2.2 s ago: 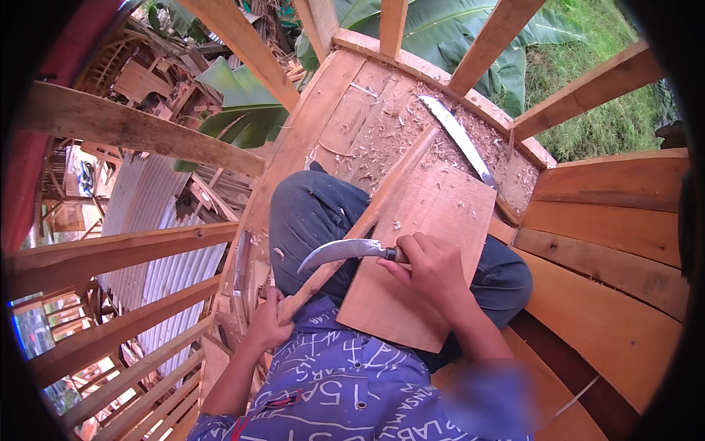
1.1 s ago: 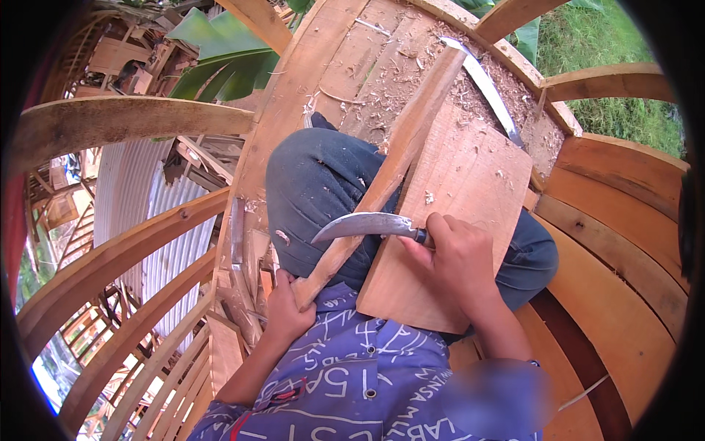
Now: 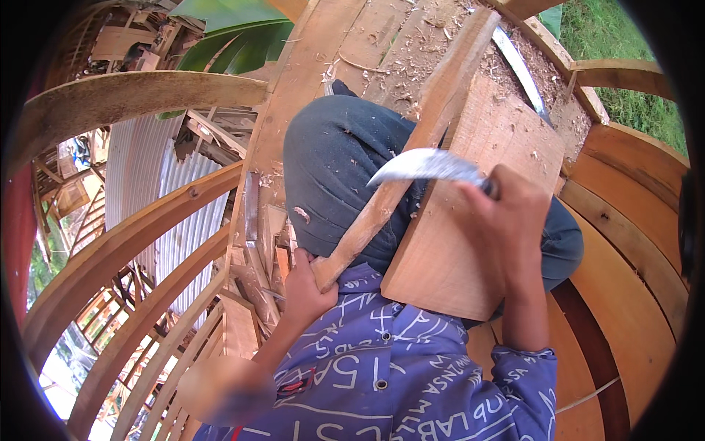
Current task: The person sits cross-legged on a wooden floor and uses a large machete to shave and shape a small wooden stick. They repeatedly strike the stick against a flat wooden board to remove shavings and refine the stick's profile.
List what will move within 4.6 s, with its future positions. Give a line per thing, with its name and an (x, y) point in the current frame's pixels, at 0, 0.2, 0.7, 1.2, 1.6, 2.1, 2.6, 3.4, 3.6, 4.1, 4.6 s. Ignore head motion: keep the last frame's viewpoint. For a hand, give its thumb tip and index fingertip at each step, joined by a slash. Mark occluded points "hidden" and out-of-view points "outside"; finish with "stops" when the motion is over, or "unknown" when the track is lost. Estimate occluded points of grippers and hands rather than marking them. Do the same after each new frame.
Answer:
curved knife with dark handle: (435, 164) (544, 122) (464, 143) (418, 181) (467, 118) (510, 102) (432, 161) (537, 90) (479, 116) (472, 143) (535, 105)
left hand: (331, 279)/(311, 258) (331, 279)/(313, 257) (329, 276)/(310, 256) (329, 273)/(310, 253) (328, 272)/(310, 253) (328, 273)/(308, 251) (319, 276)/(306, 246) (312, 279)/(306, 239) (311, 282)/(307, 238) (308, 281)/(305, 243) (304, 284)/(302, 242)
right hand: (468, 175)/(511, 190) (528, 155)/(559, 188) (476, 170)/(522, 192) (450, 189)/(496, 201) (498, 140)/(532, 168) (508, 137)/(536, 171) (475, 164)/(515, 184) (528, 121)/(548, 157) (508, 139)/(537, 167) (502, 164)/(529, 188) (534, 139)/(544, 169)

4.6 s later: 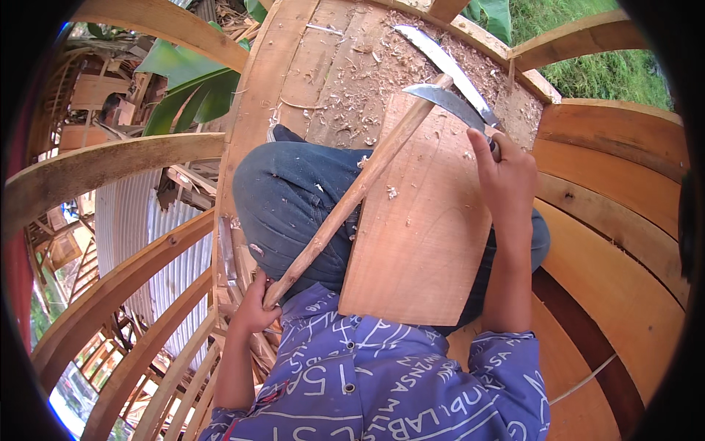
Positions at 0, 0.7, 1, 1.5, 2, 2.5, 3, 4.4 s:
curved knife with dark handle: (457, 107) (423, 139) (408, 151) (451, 112) (479, 123) (510, 96) (509, 56) (504, 56)
long carved wooden stick: (362, 186) (367, 190) (371, 192) (373, 196) (366, 189) (359, 175) (365, 177) (383, 179)
left hand: (280, 311)/(275, 274) (283, 309)/(275, 269) (284, 306)/(276, 269) (282, 309)/(278, 272) (282, 304)/(273, 268) (290, 298)/(273, 275) stops
right hand: (460, 141)/(481, 167) (452, 157)/(477, 177) (455, 151)/(480, 173) (461, 147)/(486, 170) (484, 162)/(494, 183) (493, 123)/(510, 154) (500, 88)/(522, 126) (503, 99)/(538, 139)

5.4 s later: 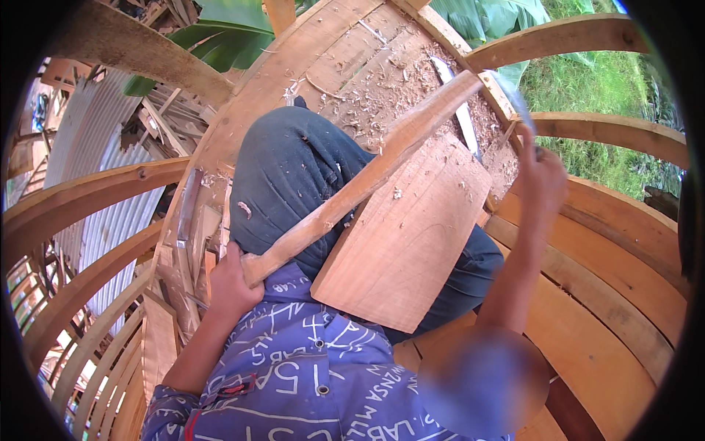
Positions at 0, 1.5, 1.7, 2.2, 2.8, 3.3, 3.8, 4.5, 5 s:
curved knife with dark handle: (518, 105) (554, 130) (423, 168) (564, 157) (461, 145) (514, 173) (490, 169) (518, 169) (500, 186)
long carved wooden stick: (370, 179) (364, 185) (357, 190) (352, 187) (341, 183) (336, 171) (321, 152) (444, 150) (475, 178)
left hand: (258, 275)/(241, 252) (246, 280)/(244, 231) (235, 280)/(239, 241) (234, 281)/(240, 243) (229, 277)/(233, 250) (230, 273)/(231, 245) (223, 277)/(226, 250) (317, 292)/(314, 255) (346, 319)/(339, 287)
right hand: (527, 136)/(536, 174) (538, 147)/(539, 184) (453, 181)/(482, 206) (553, 172)/(545, 204) (467, 162)/(486, 185) (519, 187)/(515, 217) (492, 191)/(489, 217) (504, 193)/(503, 196) (515, 194)/(509, 211)

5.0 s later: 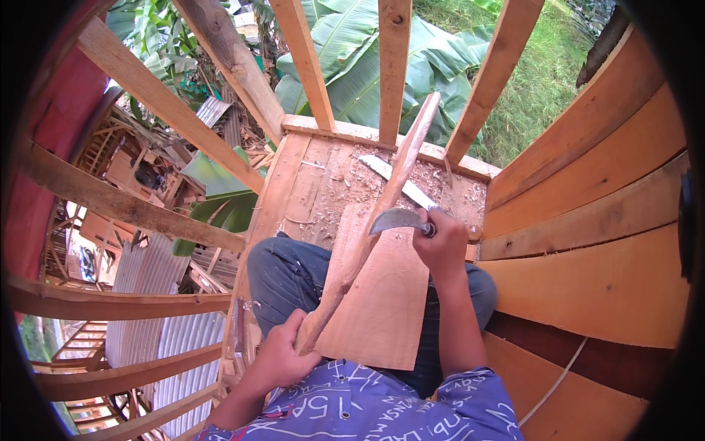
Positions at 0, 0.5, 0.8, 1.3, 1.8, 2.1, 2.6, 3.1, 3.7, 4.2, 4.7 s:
curved knife with dark handle: (401, 218) (451, 187) (396, 209) (396, 190) (382, 199) (387, 201) (343, 223) (414, 185) (331, 261) (336, 273) (371, 224)
long carved wooden stick: (372, 226) (352, 223) (369, 230) (357, 224) (362, 226) (361, 233) (344, 235) (360, 236) (329, 244) (348, 254) (350, 256)
left hand: (318, 349)/(308, 329) (313, 363)/(310, 343) (324, 354)/(325, 331) (319, 355)/(318, 338) (325, 358)/(324, 339) (325, 356)/(323, 340) (316, 358)/(316, 342) (312, 361)/(313, 343) (282, 357)/(290, 343) stops
right hand: (418, 215)/(426, 230) (454, 203)/(456, 214) (420, 205)/(426, 217) (421, 191)/(426, 198) (413, 204)/(420, 216) (413, 197)/(416, 202) (393, 213)/(396, 215) (422, 209)/(435, 217) (361, 288)/(362, 269) (376, 285)/(375, 262) (382, 268)/(385, 248)

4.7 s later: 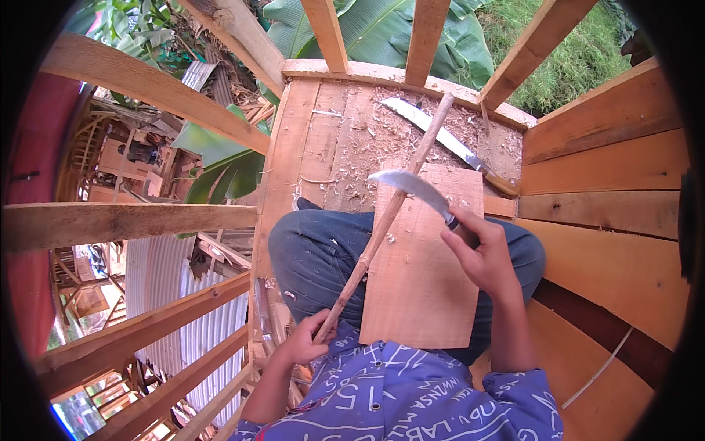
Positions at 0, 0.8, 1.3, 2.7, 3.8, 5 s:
curved knife with dark handle: (422, 190) (423, 196) (380, 247) (419, 243) (413, 233) (484, 143)
long carved wooden stick: (387, 220) (393, 224) (386, 219) (419, 225) (421, 219) (378, 210)
left hand: (325, 348)/(334, 329) (333, 347)/(338, 328) (331, 348)/(335, 330) (367, 339)/(347, 320) (371, 338)/(347, 320) (344, 342)/(339, 320)
right hand: (439, 243)/(441, 218) (440, 244)/(441, 221) (428, 250)/(428, 228) (430, 254)/(465, 254) (426, 245)/(460, 245) (473, 161)/(480, 176)

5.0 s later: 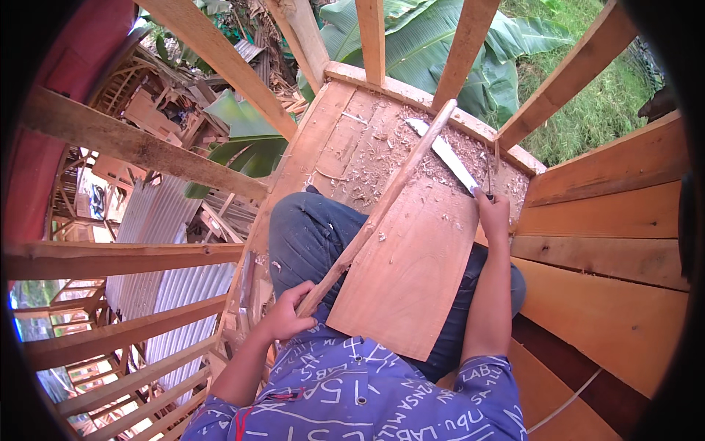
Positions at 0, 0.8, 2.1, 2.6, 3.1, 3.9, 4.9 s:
curved knife with dark handle: (489, 176) (449, 214) (514, 197) (514, 195) (528, 183) (516, 181) (513, 181)
long carved wooden stick: (378, 213) (471, 184) (320, 156) (268, 216) (266, 234) (276, 203) (276, 203)
left hand: (316, 325)/(317, 303) (387, 273)/(376, 243) (283, 260)/(265, 236) (264, 270)/(248, 252) (267, 283)/(255, 267) (269, 330)/(260, 321) (255, 325)/(251, 318)
right hand: (476, 190)/(479, 207) (457, 213)/(465, 226) (498, 197)/(498, 217) (500, 197)/(504, 212) (507, 193)/(510, 210) (498, 194)/(503, 211) (493, 194)/(499, 215)

